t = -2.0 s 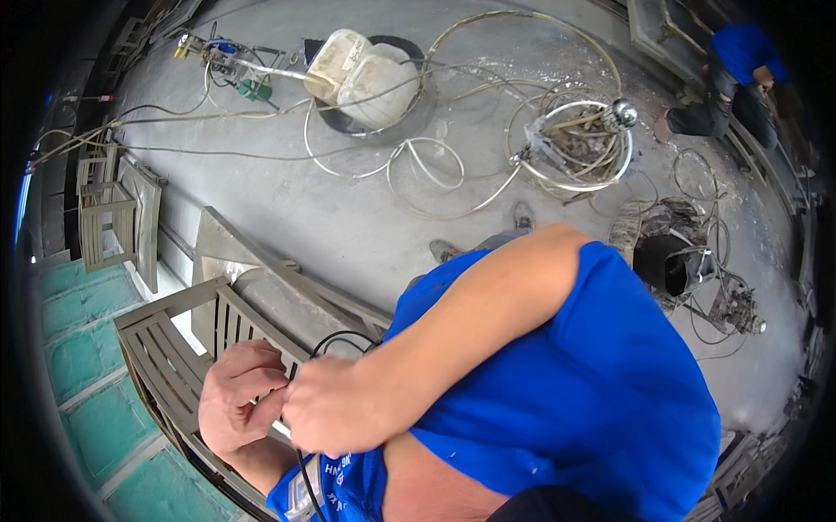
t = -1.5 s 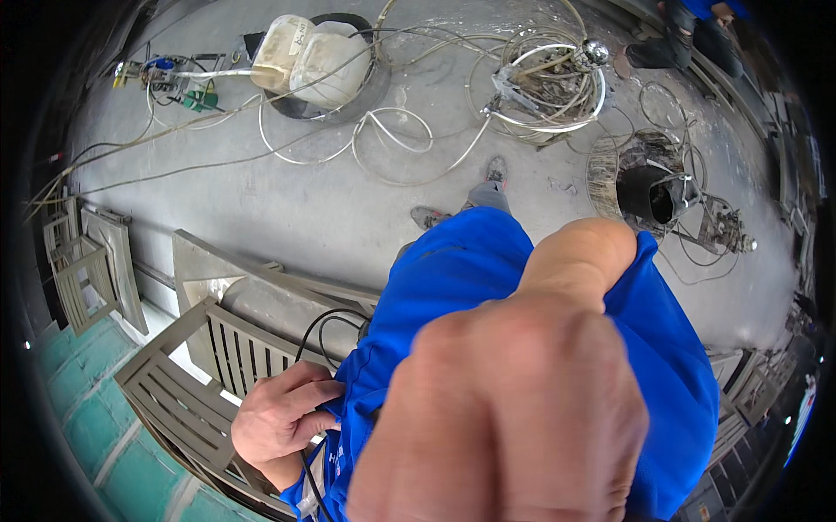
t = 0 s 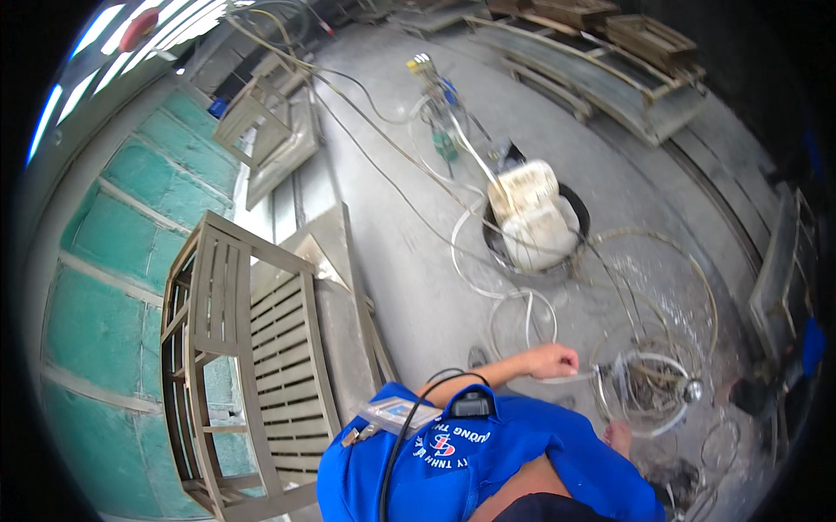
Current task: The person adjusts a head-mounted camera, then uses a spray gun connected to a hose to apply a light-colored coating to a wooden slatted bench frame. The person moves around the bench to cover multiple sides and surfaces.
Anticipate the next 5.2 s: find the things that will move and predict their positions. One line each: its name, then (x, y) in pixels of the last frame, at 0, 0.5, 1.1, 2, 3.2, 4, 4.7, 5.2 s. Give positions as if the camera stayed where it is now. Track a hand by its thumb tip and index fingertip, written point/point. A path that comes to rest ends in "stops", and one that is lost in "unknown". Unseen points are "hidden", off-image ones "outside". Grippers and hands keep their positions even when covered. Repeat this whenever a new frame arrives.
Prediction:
metal spray gun: (610, 384) (610, 384) (610, 384) (623, 374) (453, 435) (369, 496) (541, 393) (450, 474)
white and grey twin hose: (660, 429) (660, 429) (660, 429) (661, 424) (604, 489) outside (571, 513) outside
left hand: (570, 376)/(570, 371) (522, 333)/(523, 330) (584, 342)/(581, 338) (610, 362)/(605, 357) (417, 403)/(414, 374) (376, 491)/(375, 471) outside unknown
right hand: (612, 420)/(609, 424) (565, 401)/(565, 404) (607, 449)/(607, 452) (642, 428)/(637, 430) (581, 484)/(606, 387) (396, 446)/(381, 411) (541, 343)/(540, 341) (449, 398)/(442, 391)

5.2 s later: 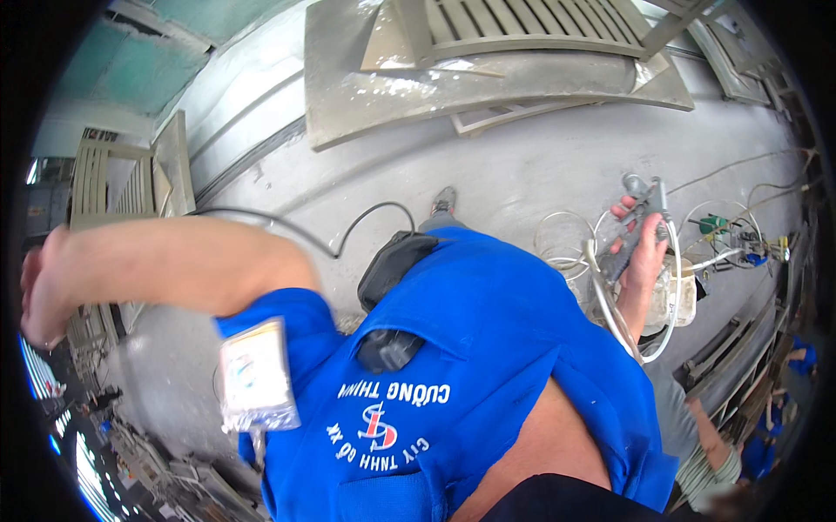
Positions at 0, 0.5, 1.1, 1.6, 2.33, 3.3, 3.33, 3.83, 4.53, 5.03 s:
metal spray gun: (643, 215) (642, 215) (750, 271) (643, 197) hidden hidden hidden hidden hidden hidden
white and grey twin hose: (649, 356) (632, 356) (622, 364) (600, 376) (496, 78) outside outside outside outside (704, 49)
right hand: (656, 211)/(638, 196) (658, 216)/(637, 196) (755, 307)/(760, 237) (646, 193)/(652, 183) unknown

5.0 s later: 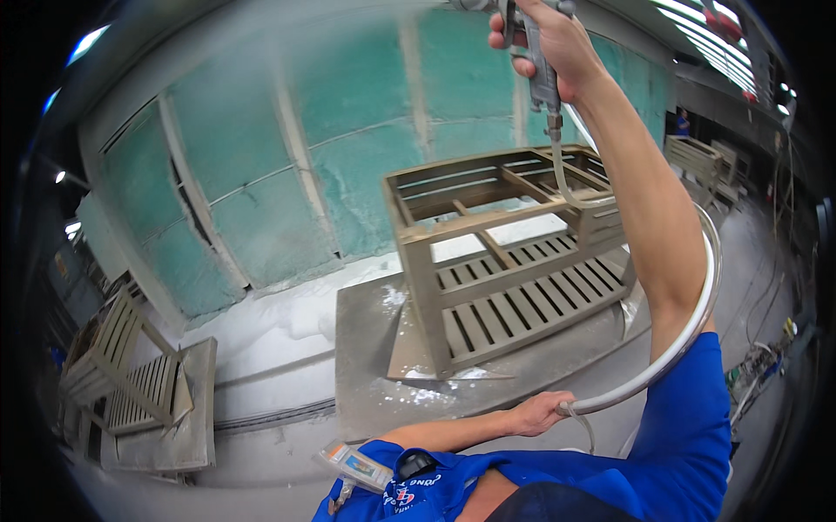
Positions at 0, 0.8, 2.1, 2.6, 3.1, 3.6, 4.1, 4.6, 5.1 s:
metal spray gun: (533, 37) (707, 152) (592, 132) (609, 117) (616, 122) (617, 130) (612, 146) (610, 124) (624, 136)
white and grey twin hose: (666, 361) (718, 311) (693, 185) (693, 181) (710, 183) (714, 183) (709, 197) stops
left hand: (568, 413)/(573, 407) (614, 358)/(614, 357) (664, 259)/(662, 254) (662, 258)/(659, 254) (670, 255)/(665, 253) (681, 250)/(678, 247) stops
right hand: outside (705, 127)/(699, 131) (602, 138)/(591, 138) (618, 122)/(604, 121) (621, 127)/(606, 124) (617, 130)/(607, 119) (609, 146)/(608, 148) (612, 125)/(605, 118) (620, 137)/(619, 141)

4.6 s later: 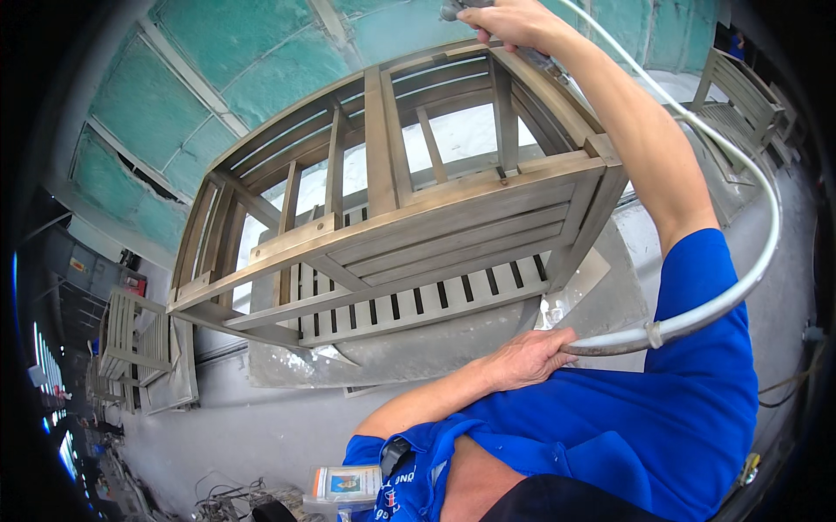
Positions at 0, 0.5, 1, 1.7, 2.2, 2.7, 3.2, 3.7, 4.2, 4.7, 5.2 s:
metal spray gun: (470, 10) (530, 33) (548, 52) (369, 65) (290, 134) (212, 168) (259, 113) (214, 144) (218, 136) (185, 189) (151, 208)
white and grey twin hose: (738, 294) (738, 268) (719, 223) (655, 167) (516, 178) (414, 226) (452, 392) (269, 397) (283, 358) (323, 257) (305, 250)
left hand: (574, 360)/(570, 347) (596, 353)/(587, 343) (592, 335)/(583, 327) (565, 319)/(551, 314) (478, 341)/(472, 335) (424, 365)/(423, 354) (386, 402)/(386, 389) (306, 416)/(306, 407) (315, 408)/(315, 398) (366, 379)/(368, 374) (346, 368)/(346, 364)
right hand: (467, 14)/outside (508, 37)/(513, 47) (541, 55)/(541, 50) (357, 77)/(369, 75) (281, 147)/(290, 146) (207, 181)/(215, 176) (246, 129)/(249, 118) (208, 155)/(212, 138) (211, 150)/(216, 133) (181, 199)/(188, 193) (150, 221)/(157, 224)

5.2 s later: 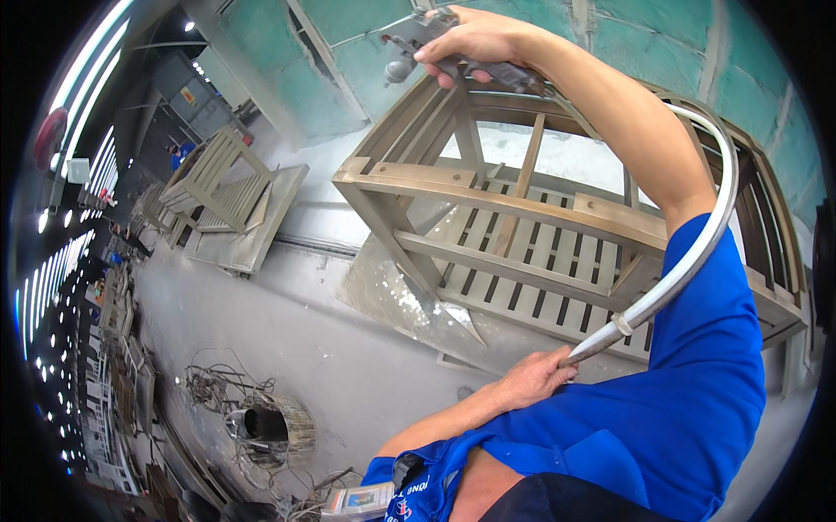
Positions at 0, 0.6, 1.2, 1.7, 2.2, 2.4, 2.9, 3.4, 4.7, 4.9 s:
metal spray gun: (438, 42) (515, 120) (498, 88) (473, 50) (574, 23) (694, 65) hidden (772, 127) (665, 366) hidden
white and grey twin hose: (692, 258) (691, 253) (732, 243) (729, 249) (720, 301) (750, 373) (767, 460) (770, 436) outside outside
left hand: (575, 371)/(569, 364) (587, 368)/(576, 365) (589, 358)/(585, 343) (566, 362)/(562, 352) (544, 384)/(547, 373) (567, 392)/(571, 385) (622, 417)/(628, 407) (618, 427)/(624, 417) (510, 513)/(521, 508) outside
right hand: (426, 55)/(427, 66) (512, 130)/(489, 107) (511, 100)/(481, 83) (471, 62)/(455, 49) outside (656, 17)/(650, 21) unknown

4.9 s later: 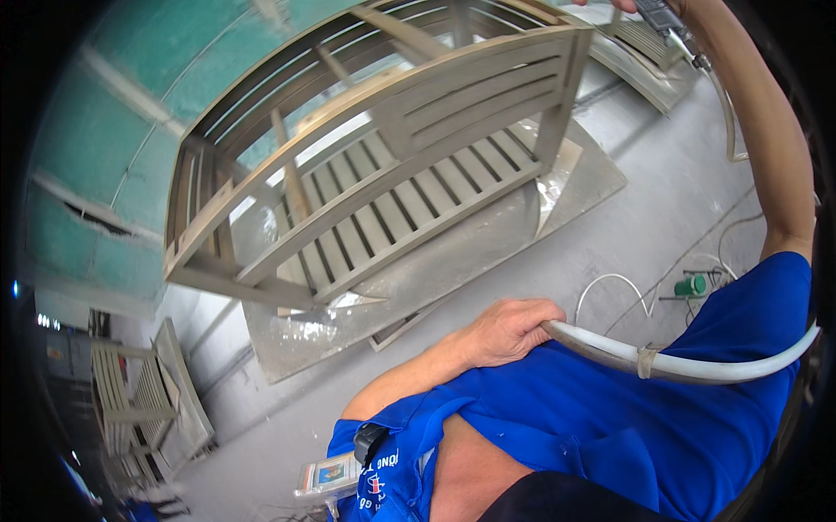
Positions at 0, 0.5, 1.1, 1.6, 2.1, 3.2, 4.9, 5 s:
metal spray gun: (660, 18) (747, 85) (623, 184) (604, 262) (688, 218) (575, 238) (506, 273) (519, 261)
white and grey twin hose: (731, 372) (745, 380) (680, 403) (642, 446) (630, 447) (569, 381) (576, 390) (580, 386)
left hand: (556, 336)/(559, 322) (599, 332)/(610, 319) (530, 380)/(537, 368) (513, 387)/(519, 375) (511, 380)/(516, 369) (468, 388)/(466, 376) (444, 422)/(443, 411) (448, 419)/(446, 407)
right hand: outside (699, 22)/(700, 29) (618, 198)/(605, 145) (595, 284)/(597, 236) (671, 219)/(685, 195) (565, 232)/(581, 217) (495, 278)/(499, 259) (508, 269)/(513, 250)

